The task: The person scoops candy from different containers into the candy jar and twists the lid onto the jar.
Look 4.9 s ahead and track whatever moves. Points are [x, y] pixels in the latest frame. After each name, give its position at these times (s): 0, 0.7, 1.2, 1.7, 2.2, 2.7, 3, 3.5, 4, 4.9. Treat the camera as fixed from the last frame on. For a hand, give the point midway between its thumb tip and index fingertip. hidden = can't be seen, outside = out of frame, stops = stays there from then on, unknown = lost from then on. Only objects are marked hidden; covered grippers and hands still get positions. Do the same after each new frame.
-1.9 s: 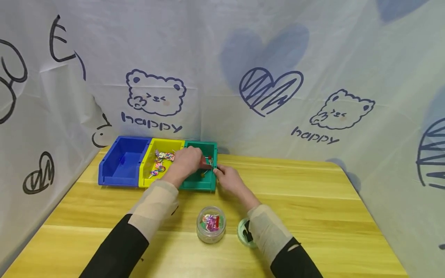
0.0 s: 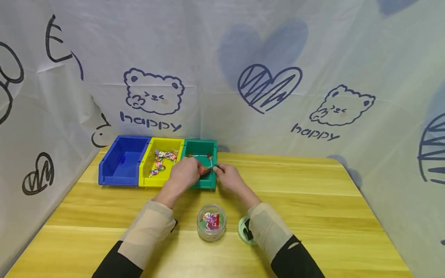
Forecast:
pink plastic scoop: [204, 171] [205, 161] [207, 158] [204, 157] [200, 156] [200, 157] [200, 157] [202, 159] [204, 160] [203, 150]
bunch of small orange lollipops: [209, 161] [208, 157] [208, 158] hidden hidden hidden [199, 155] [203, 156] [206, 157] [202, 152]
left hand: [200, 171] [202, 162] [204, 160] [203, 161] [200, 162] [197, 159] [198, 161] [199, 163] [200, 166] [198, 158]

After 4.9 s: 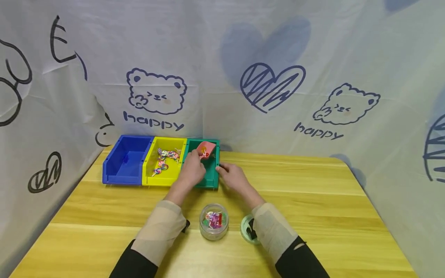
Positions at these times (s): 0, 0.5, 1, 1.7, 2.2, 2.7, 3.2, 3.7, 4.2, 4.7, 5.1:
pink plastic scoop: [205, 150] [207, 150] [210, 164] [204, 197] [204, 210] [205, 215] [202, 216] [199, 213] [192, 187] [178, 162] [166, 153]
bunch of small orange lollipops: [204, 151] [206, 151] [208, 163] [201, 196] [202, 209] [210, 212] [216, 216] [214, 219] stops
left hand: [201, 158] [199, 156] [197, 170] [188, 198] [189, 209] [191, 213] [190, 211] [188, 207] [181, 188] [167, 168] [158, 162]
right hand: [216, 163] [223, 166] [224, 187] [219, 215] [216, 215] [216, 214] [216, 214] [216, 214] [216, 214] [215, 207] [218, 173]

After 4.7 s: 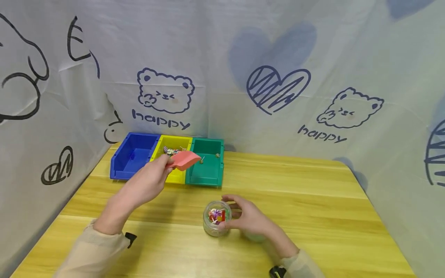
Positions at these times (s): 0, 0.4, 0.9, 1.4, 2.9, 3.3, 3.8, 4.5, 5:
pink plastic scoop: [184, 160] [173, 151] [168, 156] [165, 163] [171, 163] [170, 165] [176, 165] [180, 161] [178, 159]
left hand: [174, 166] [166, 160] [161, 160] [157, 164] [165, 158] [163, 161] [168, 162] [173, 158] [172, 159]
right hand: [220, 205] [223, 172] [221, 157] stops

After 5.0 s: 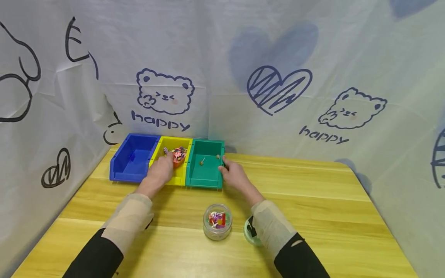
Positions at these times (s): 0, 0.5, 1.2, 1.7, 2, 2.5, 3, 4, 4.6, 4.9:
pink plastic scoop: [178, 161] [180, 159] [182, 158] [180, 158] [180, 158] [179, 156] [179, 154] [176, 147] [183, 150] [190, 154]
bunch of colorful swirl lollipops: [179, 154] [180, 152] [182, 152] [181, 153] [181, 153] [180, 150] [180, 149] [181, 142] [188, 144] [195, 150]
right hand: [220, 159] [220, 159] [220, 159] [220, 159] [220, 159] [220, 159] [220, 159] [220, 159] [225, 163] [231, 170]

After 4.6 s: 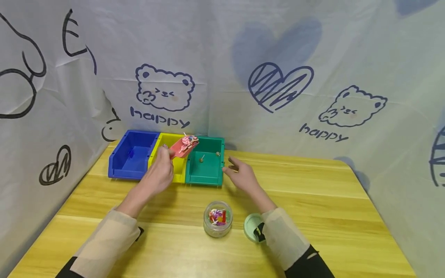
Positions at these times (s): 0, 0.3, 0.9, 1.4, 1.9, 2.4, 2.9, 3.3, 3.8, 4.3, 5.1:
pink plastic scoop: [183, 148] [190, 152] [195, 171] [200, 189] [200, 201] [202, 208] [203, 210] [204, 210] [203, 210] [204, 207] [208, 204]
bunch of colorful swirl lollipops: [188, 142] [196, 147] [201, 166] [206, 185] [206, 198] [209, 207] [209, 210] [209, 211] [214, 212] [217, 212] [220, 215]
left hand: [173, 155] [178, 160] [179, 178] [182, 194] [182, 204] [180, 210] [185, 211] [184, 210] [189, 207] [196, 201] [200, 198]
right hand: [225, 160] [231, 168] [228, 202] [222, 211] stops

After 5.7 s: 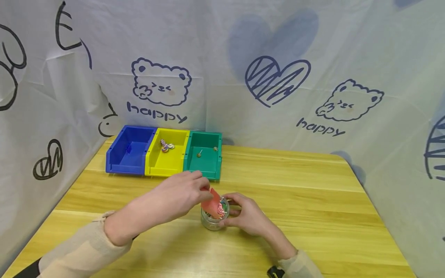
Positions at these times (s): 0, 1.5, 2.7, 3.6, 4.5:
pink plastic scoop: [211, 203] [185, 149] [168, 157] [168, 162] [166, 159]
pale green jar lid: hidden hidden [251, 220] [252, 220] [249, 208]
left hand: [204, 196] [172, 152] [159, 156] [161, 165] [188, 169]
right hand: [219, 206] [220, 208] [241, 211] [243, 216] [242, 201]

